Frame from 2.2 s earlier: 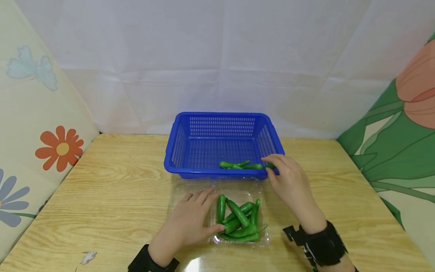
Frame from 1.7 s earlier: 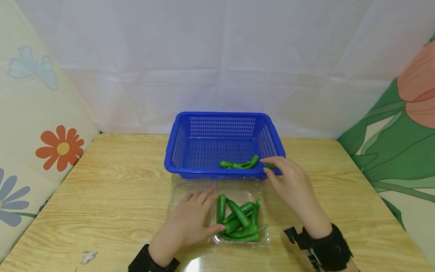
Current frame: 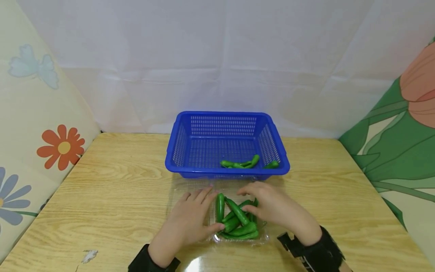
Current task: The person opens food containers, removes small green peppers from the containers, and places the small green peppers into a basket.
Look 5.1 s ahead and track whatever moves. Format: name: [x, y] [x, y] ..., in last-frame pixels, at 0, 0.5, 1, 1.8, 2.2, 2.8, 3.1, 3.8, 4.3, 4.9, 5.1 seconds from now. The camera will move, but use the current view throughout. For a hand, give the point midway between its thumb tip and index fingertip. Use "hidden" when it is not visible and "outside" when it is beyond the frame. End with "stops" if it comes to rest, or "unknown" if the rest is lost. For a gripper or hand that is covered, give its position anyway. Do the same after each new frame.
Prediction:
small green pepper: [237, 212] [237, 212] [237, 212] [237, 212] [237, 211] [236, 210] [235, 210] [237, 204] stops
right hand: [249, 203] [248, 210] [246, 213] [243, 218] [241, 215] [240, 215] [241, 212] [244, 204] stops

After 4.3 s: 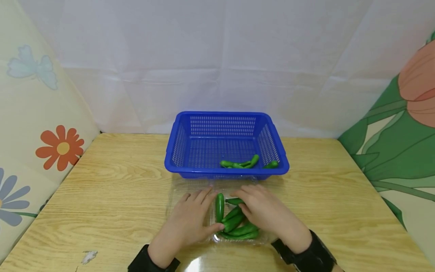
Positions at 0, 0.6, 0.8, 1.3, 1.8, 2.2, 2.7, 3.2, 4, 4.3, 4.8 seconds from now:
small green pepper: [238, 202] [236, 201] [236, 201] [234, 197] [233, 191] [232, 187] [235, 181] [240, 174] [248, 168] [252, 166] [256, 166]
right hand: [245, 202] [243, 202] [243, 202] [242, 198] [241, 193] [241, 188] [246, 182] [252, 177] [260, 171] [263, 169] [267, 167]

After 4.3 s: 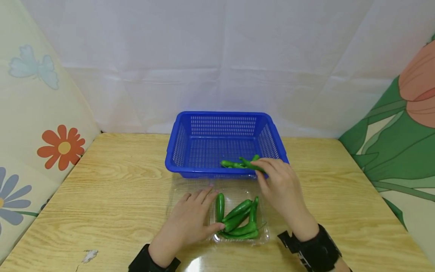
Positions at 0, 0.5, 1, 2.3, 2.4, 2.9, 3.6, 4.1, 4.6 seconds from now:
small green pepper: [252, 166] [256, 165] [260, 164] [265, 165] [265, 165] [260, 165] stops
right hand: [264, 169] [267, 167] [270, 166] [273, 166] [273, 166] [275, 165] [269, 170] [259, 182] [255, 195]

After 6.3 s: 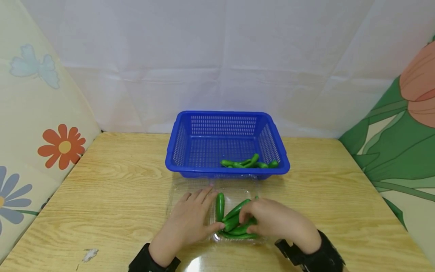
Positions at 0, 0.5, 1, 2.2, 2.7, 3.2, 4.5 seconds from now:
pair of small green peppers: [241, 233] [240, 233] [240, 233] [241, 231] [245, 229] [249, 227] [253, 216]
right hand: [254, 232] [252, 236] [252, 237] [251, 233] [253, 231] [259, 230] [263, 219]

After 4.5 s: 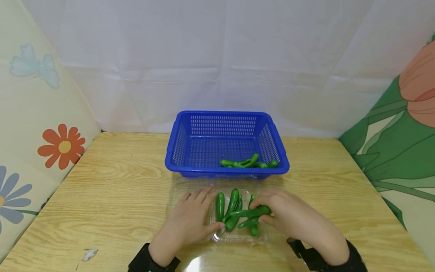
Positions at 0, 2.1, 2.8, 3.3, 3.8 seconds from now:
pair of small green peppers: [252, 216] [250, 176] [251, 170] [253, 165] [256, 162]
right hand: [263, 219] [263, 179] [265, 173] [267, 170] [269, 167]

